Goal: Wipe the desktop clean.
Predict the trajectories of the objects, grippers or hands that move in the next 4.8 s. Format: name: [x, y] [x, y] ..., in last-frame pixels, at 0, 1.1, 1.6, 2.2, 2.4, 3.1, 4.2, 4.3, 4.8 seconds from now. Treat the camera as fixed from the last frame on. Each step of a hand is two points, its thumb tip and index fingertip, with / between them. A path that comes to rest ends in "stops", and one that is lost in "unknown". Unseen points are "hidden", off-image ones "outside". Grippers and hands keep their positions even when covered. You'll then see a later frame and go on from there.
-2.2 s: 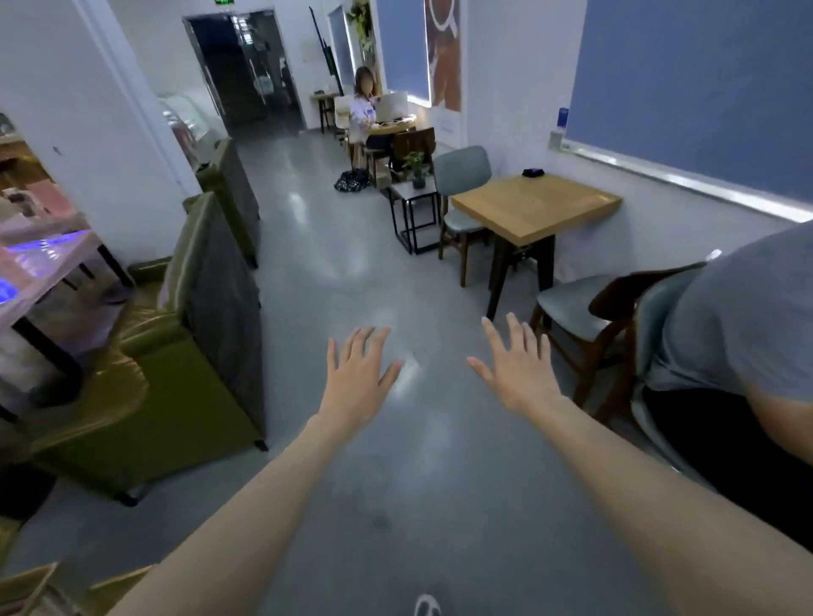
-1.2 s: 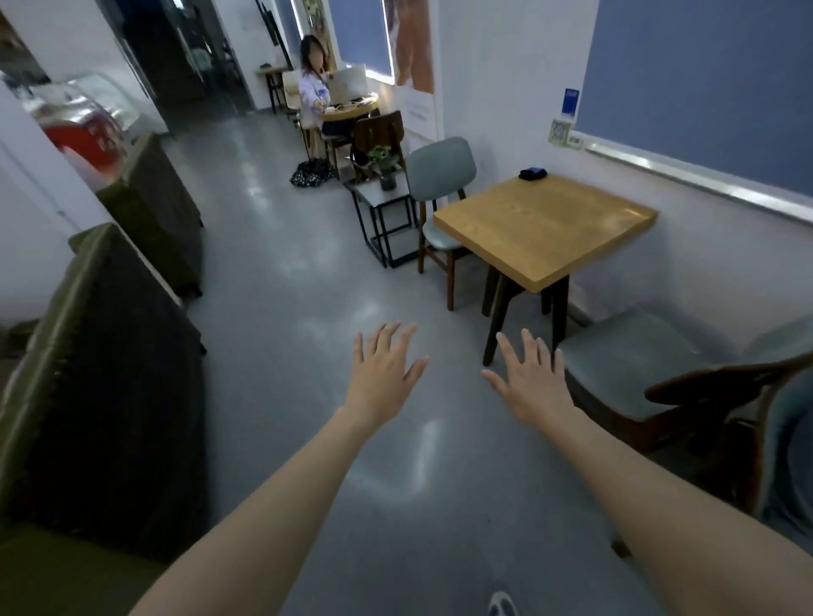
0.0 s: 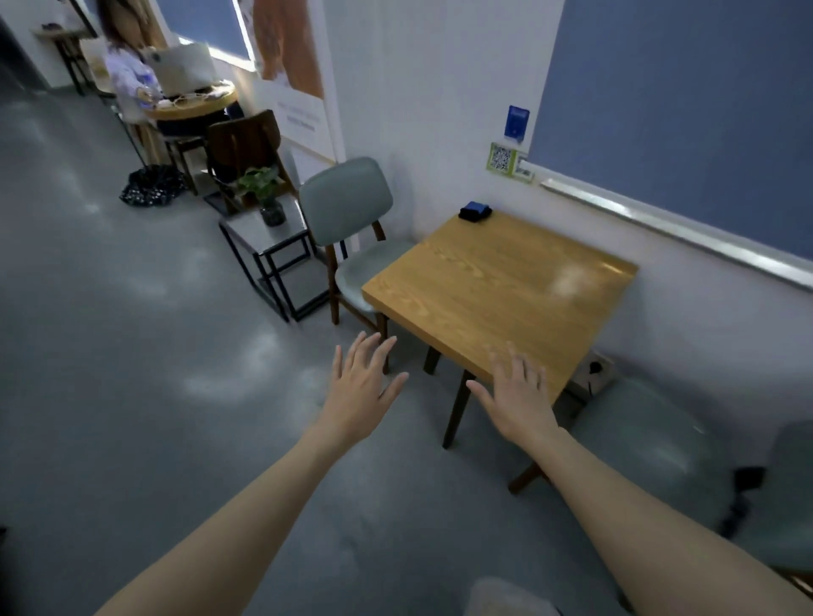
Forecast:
blue cleaning cloth with black trim: [475, 211] [475, 211] [475, 211] [475, 210] [472, 217] [467, 245] [504, 225] [506, 225] [502, 258]
left hand: [402, 371]/[390, 336] [439, 212]/[440, 200] [456, 200]/[459, 195] [456, 210]/[458, 208] [453, 216]/[458, 212] [456, 241]/[466, 230] [480, 222]/[478, 216] [481, 220]/[481, 214] [475, 239]/[486, 233]
right hand: [473, 378]/[494, 346] [455, 219]/[476, 214] [466, 209]/[472, 206] [468, 217]/[470, 211] [465, 218]/[469, 217] [469, 249]/[471, 247] [528, 222]/[520, 219] [530, 227]/[524, 222] [506, 255]/[518, 259]

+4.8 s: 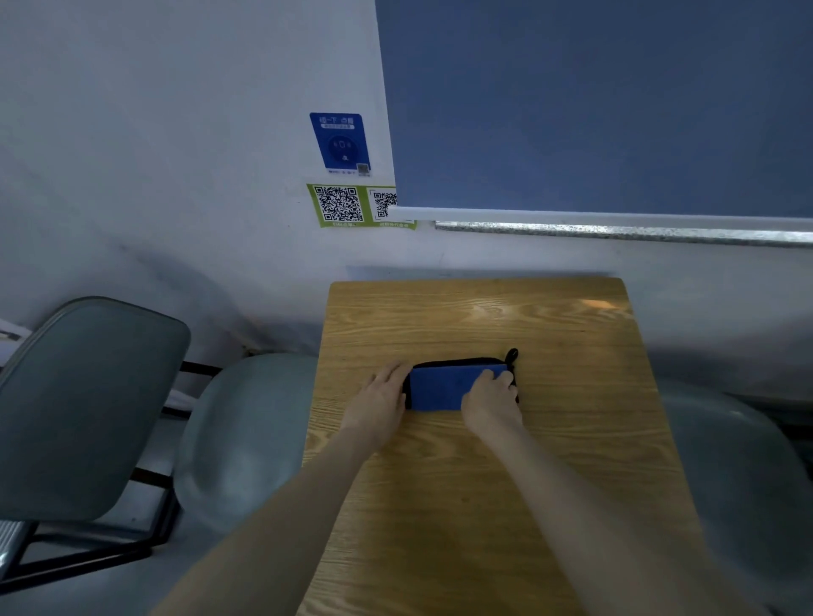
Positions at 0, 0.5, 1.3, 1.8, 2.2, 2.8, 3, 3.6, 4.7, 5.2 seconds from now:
blue cleaning cloth with black trim: [457, 386] [483, 369] [442, 323] [396, 365] [374, 422] [386, 535] [404, 560] [481, 566] [610, 540] [578, 446]
left hand: [402, 393]/[410, 365] [367, 392]/[376, 382] [330, 400]/[318, 378] [324, 430]/[313, 406] [297, 496]/[295, 469] [321, 582]/[313, 547] [345, 589]/[334, 553] [418, 562]/[403, 523] [505, 504]/[495, 469] [449, 415]/[441, 391]
right hand: [471, 393]/[485, 378] [481, 376]/[503, 344] [430, 335]/[414, 298] [385, 380]/[365, 347] [369, 443]/[340, 412] [384, 570]/[357, 526] [397, 588]/[396, 532] [469, 592]/[486, 533] [580, 528]/[630, 506] [551, 430]/[598, 418]

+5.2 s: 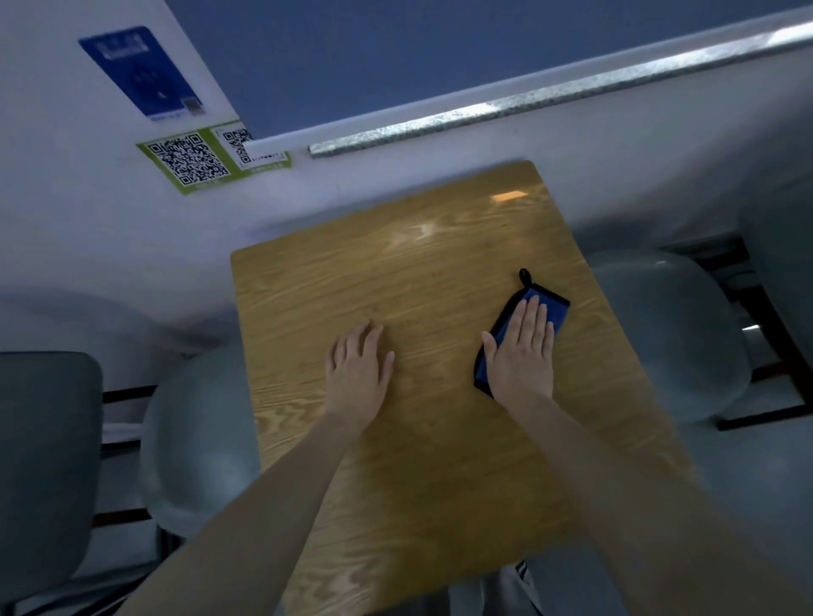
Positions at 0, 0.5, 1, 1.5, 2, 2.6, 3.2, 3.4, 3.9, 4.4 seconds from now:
blue cleaning cloth with black trim: [520, 339] [454, 279] [372, 316] [377, 328] [379, 332] [396, 326] [410, 323] [410, 322] [405, 317] [372, 316]
left hand: [387, 353]/[375, 332] [342, 316]/[336, 297] [302, 320]/[294, 301] [338, 319]/[331, 306] [358, 335]/[354, 337] [382, 339]/[362, 309] [395, 331]/[380, 307] [388, 320]/[382, 300] [383, 299]/[379, 305] [363, 312]/[342, 314]
right hand: [490, 333]/[531, 307] [424, 277]/[459, 248] [344, 327]/[362, 284] [389, 301]/[409, 280] [383, 318]/[395, 325] [408, 322]/[413, 296] [431, 323]/[418, 292] [427, 319]/[419, 294] [419, 297]/[423, 292] [377, 308]/[385, 289]

